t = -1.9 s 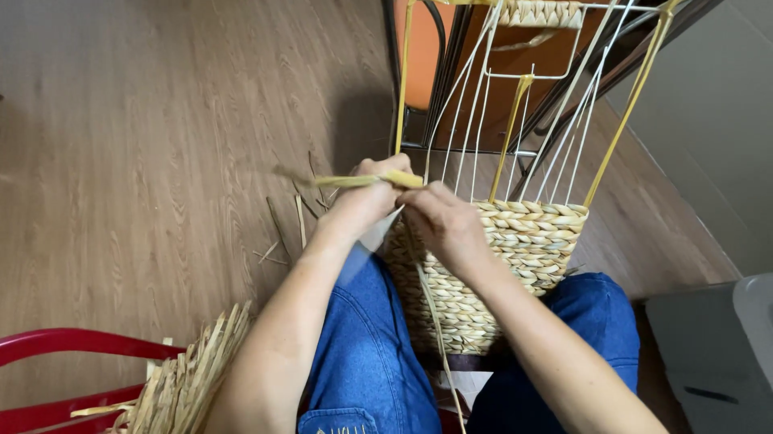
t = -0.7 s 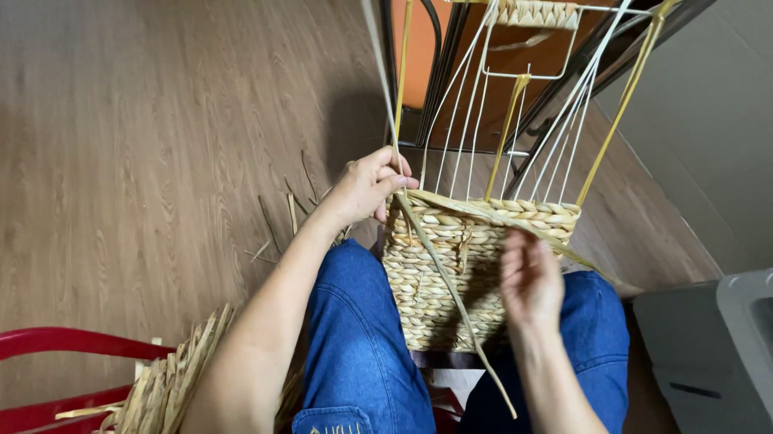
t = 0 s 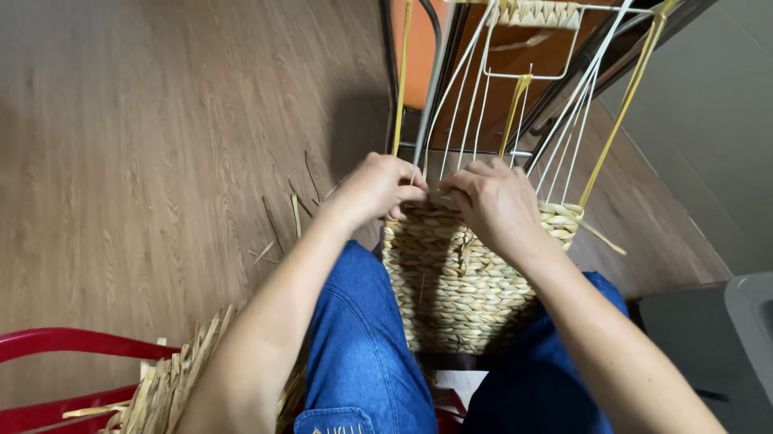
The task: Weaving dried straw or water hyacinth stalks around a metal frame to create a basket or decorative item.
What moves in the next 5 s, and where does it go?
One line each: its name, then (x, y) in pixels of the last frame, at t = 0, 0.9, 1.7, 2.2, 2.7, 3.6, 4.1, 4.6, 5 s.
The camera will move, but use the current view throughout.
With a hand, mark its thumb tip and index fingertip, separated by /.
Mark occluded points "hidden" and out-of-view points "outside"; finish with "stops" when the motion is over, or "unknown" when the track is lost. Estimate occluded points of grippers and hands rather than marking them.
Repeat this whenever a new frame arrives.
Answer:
yellow dried stalk: (568, 217) (456, 174) (430, 211) (551, 240) (432, 207) (545, 163) (498, 201) (487, 208) (590, 249)
thin greenish dried stalk: (437, 197) (428, 205) (451, 167) (439, 196) (543, 237) (479, 250) (494, 265) (490, 253) (481, 195)
left hand: (422, 195)/(425, 190) (408, 187)/(416, 189) (412, 185)/(420, 178) (425, 192)/(429, 183) (423, 179)/(419, 170) (424, 183)/(421, 182) (440, 182)/(442, 186) (447, 187)/(443, 182) (452, 200)/(448, 194)
right hand: (452, 194)/(447, 186) (432, 191)/(434, 186) (464, 187)/(462, 189) (435, 202)/(448, 182) (445, 222)/(459, 214) (518, 159)/(509, 155) (509, 211)/(516, 196) (491, 223)/(507, 213) (495, 197)/(496, 187)

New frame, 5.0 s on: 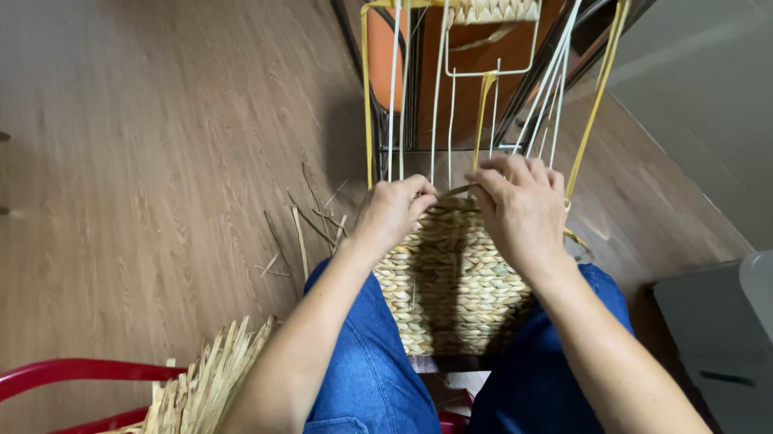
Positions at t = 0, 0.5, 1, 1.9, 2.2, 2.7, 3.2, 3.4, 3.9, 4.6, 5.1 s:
yellow dried stalk: (574, 236) (430, 204) (455, 219) (459, 220) (458, 218) (486, 232) (485, 240) (464, 228) (466, 240) (474, 188) hidden
thin greenish dried stalk: (459, 190) (448, 204) (459, 201) (460, 197) (459, 197) (457, 195) (468, 201) (469, 198) hidden hidden hidden
long tan dried stalk: hidden hidden hidden (213, 325) (310, 300) (436, 219) (499, 204) (511, 202) (535, 209) (586, 209) (493, 191)
left hand: (433, 197)/(429, 192) (422, 184)/(420, 179) (428, 183)/(434, 187) (208, 337)/(207, 336) (378, 232)/(379, 223) (430, 200)/(427, 194) (431, 197)/(430, 188) (429, 202)/(426, 196) (426, 219)/(428, 208) (449, 196)/(447, 194) (433, 183)/(436, 180)
right hand: (471, 192)/(471, 182) (454, 194)/(453, 191) (476, 208)/(492, 205) (479, 203)/(496, 203) (479, 205)/(494, 201) (573, 175)/(561, 177) unknown

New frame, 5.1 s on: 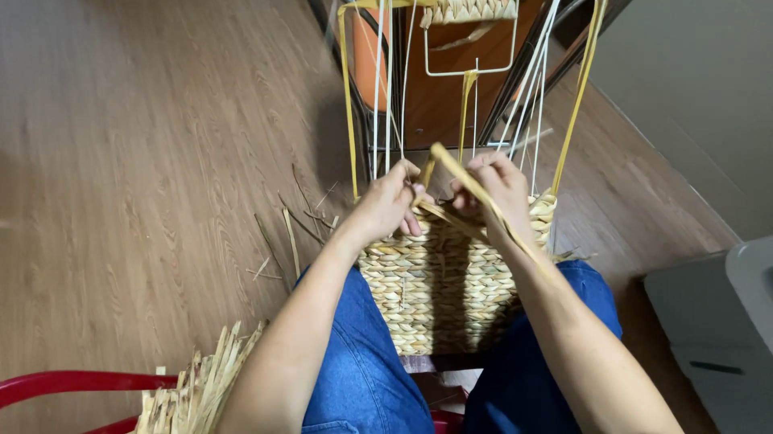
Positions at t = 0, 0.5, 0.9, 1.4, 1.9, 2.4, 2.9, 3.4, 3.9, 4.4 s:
long tan dried stalk: (477, 193) (475, 195) (471, 197) (487, 177) (443, 153) (585, 90) (519, 161) (517, 148) (547, 205) (519, 203)
left hand: (418, 187)/(420, 184) (440, 190)/(447, 188) (419, 183)/(419, 175) (453, 189)/(448, 193) (439, 185)/(435, 194) (433, 176)/(433, 186) (452, 186)/(452, 200) (447, 195)/(447, 192) (406, 185)/(409, 174) (443, 196)/(455, 187)
right hand: (475, 163)/(467, 167) (489, 199)/(496, 186) (480, 219)/(497, 204) (493, 185)/(500, 172) (455, 180)/(451, 164) (473, 179)/(463, 166) (468, 171)/(465, 142) (479, 185)/(473, 176) (614, 189)/(605, 189) (500, 237)/(506, 220)

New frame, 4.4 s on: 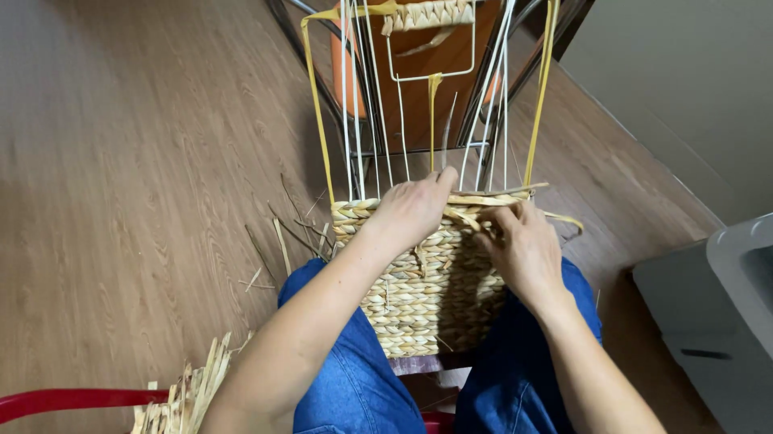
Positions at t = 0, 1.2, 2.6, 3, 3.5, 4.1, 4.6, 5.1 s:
long tan dried stalk: (501, 201) (489, 196) (524, 186) (548, 175) (550, 133) (557, 166) (545, 187) (551, 199)
left hand: (427, 197)/(438, 188) (449, 195)/(454, 194) (453, 195)/(451, 191) (464, 189)/(461, 192) (465, 193)/(465, 190) (466, 188)/(470, 188) (463, 180)/(457, 192) (317, 207)/(300, 193)
right hand: (483, 236)/(489, 219) (485, 197)/(485, 174) (477, 187)/(475, 175) (530, 181)/(514, 181) (482, 206)/(481, 181) (491, 194)/(492, 182) (535, 203)/(538, 207) (543, 210)/(542, 217)

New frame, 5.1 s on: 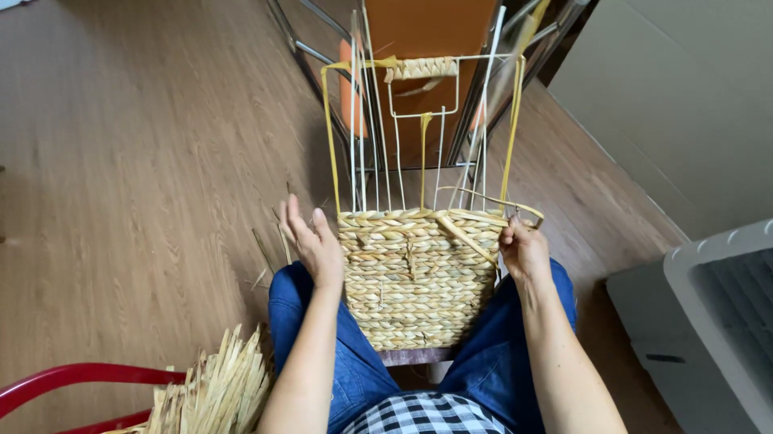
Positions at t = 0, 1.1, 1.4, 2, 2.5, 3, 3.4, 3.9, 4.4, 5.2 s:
long tan dried stalk: (519, 207) (513, 218) (519, 215) (520, 216) (521, 217) (524, 218) (526, 215) (509, 212) (492, 213) hidden
long flat dried stalk: hidden hidden hidden hidden (233, 325) (226, 348) (261, 279) (333, 301) (599, 222) (584, 227)
left hand: (325, 210)/(311, 199) (448, 190)/(446, 187) (445, 188)/(442, 187) (243, 332)/(211, 321) (226, 347)/(217, 330) (242, 352)/(238, 353) (278, 265)/(281, 252) (438, 205)/(439, 201) (444, 199)/(440, 192) (443, 202)/(438, 191)
right hand: (512, 216)/(512, 222) (588, 229)/(571, 230) (456, 208)/(459, 194) (453, 205)/(451, 198) stops

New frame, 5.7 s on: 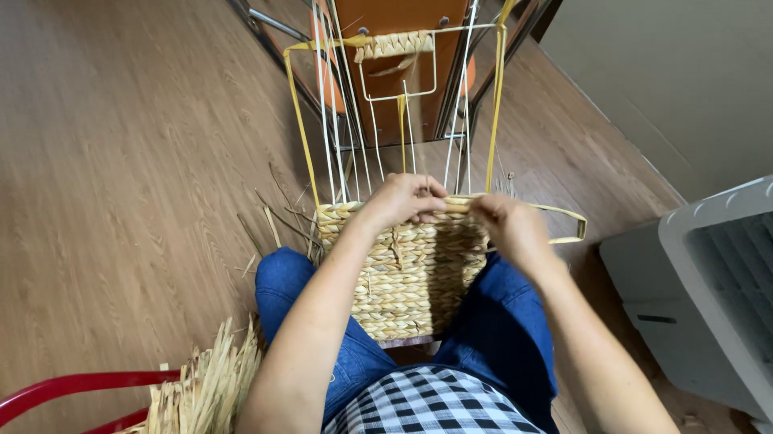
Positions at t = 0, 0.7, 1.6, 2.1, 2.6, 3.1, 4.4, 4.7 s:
long flat dried stalk: (577, 219) (581, 247) (559, 277) (568, 196) (597, 143) (550, 257) (560, 276) (516, 153)
left hand: (442, 200)/(443, 199) (437, 190)/(436, 190) (445, 179)/(440, 176) (451, 191)/(446, 189) (447, 189)/(446, 185) (458, 190)/(461, 190) (472, 196)/(472, 193) (464, 187)/(458, 188)
right hand: (472, 216)/(472, 208) (484, 172)/(476, 172) (469, 225)/(474, 217) (470, 190)/(471, 182) (489, 155)/(481, 155) (496, 200)/(500, 185) (487, 196)/(486, 186) (505, 186)/(502, 176)

